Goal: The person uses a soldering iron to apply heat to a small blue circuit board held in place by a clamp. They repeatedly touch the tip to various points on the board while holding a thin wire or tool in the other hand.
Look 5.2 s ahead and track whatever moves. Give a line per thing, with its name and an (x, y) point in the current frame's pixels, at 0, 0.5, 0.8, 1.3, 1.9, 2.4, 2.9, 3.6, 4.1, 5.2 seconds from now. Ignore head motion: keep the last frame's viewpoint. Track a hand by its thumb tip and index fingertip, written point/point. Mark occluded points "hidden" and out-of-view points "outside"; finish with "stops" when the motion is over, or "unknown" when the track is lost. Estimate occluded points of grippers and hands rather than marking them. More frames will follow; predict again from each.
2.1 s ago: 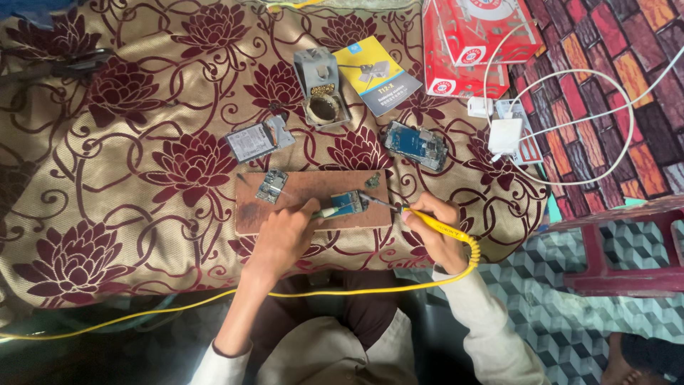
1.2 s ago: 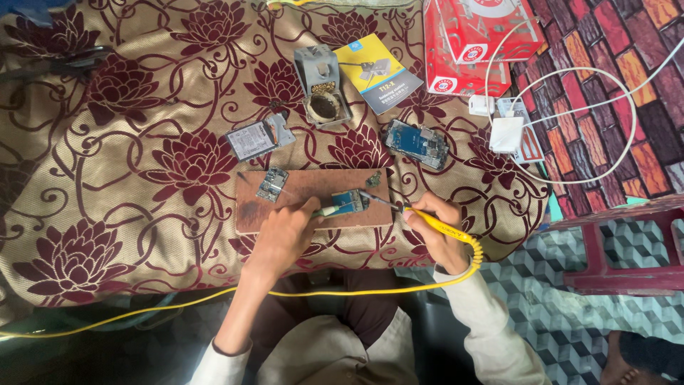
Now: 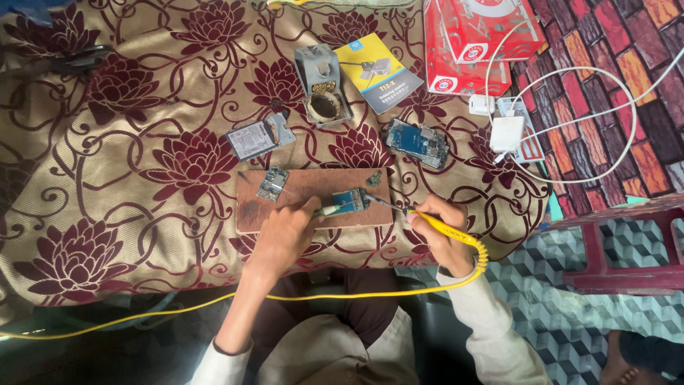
yellow soldering iron: (434, 221) (425, 231) (420, 238) (399, 249) (409, 244) (418, 239) (417, 238) (406, 243) (416, 239) (424, 236)
right hand: (412, 215)/(421, 219) (407, 223)/(416, 225) (401, 231)/(409, 228) (385, 243)/(394, 245) (390, 236)/(398, 237) (396, 233)/(402, 236) (395, 233)/(404, 237) (390, 237)/(398, 240) (395, 235)/(403, 237) (401, 230)/(412, 233)

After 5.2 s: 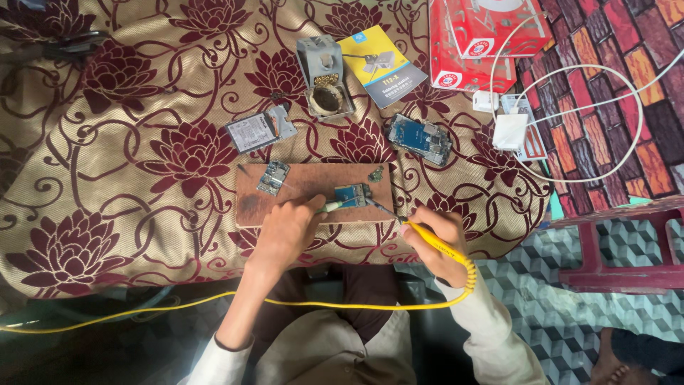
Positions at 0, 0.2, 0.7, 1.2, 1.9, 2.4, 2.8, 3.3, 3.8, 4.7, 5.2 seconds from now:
yellow soldering iron: (427, 234) (430, 234) (432, 230) (432, 229) (435, 228) (445, 221) (440, 218) (434, 219) (436, 222) (435, 219) (444, 218)
right hand: (403, 228)/(415, 231) (405, 227)/(417, 230) (409, 224)/(419, 226) (410, 223)/(419, 225) (411, 222)/(420, 225) (422, 215)/(429, 218) (420, 212)/(427, 216) (414, 212)/(421, 215) (412, 219)/(418, 220) (417, 213)/(424, 210) (424, 213)/(425, 212)

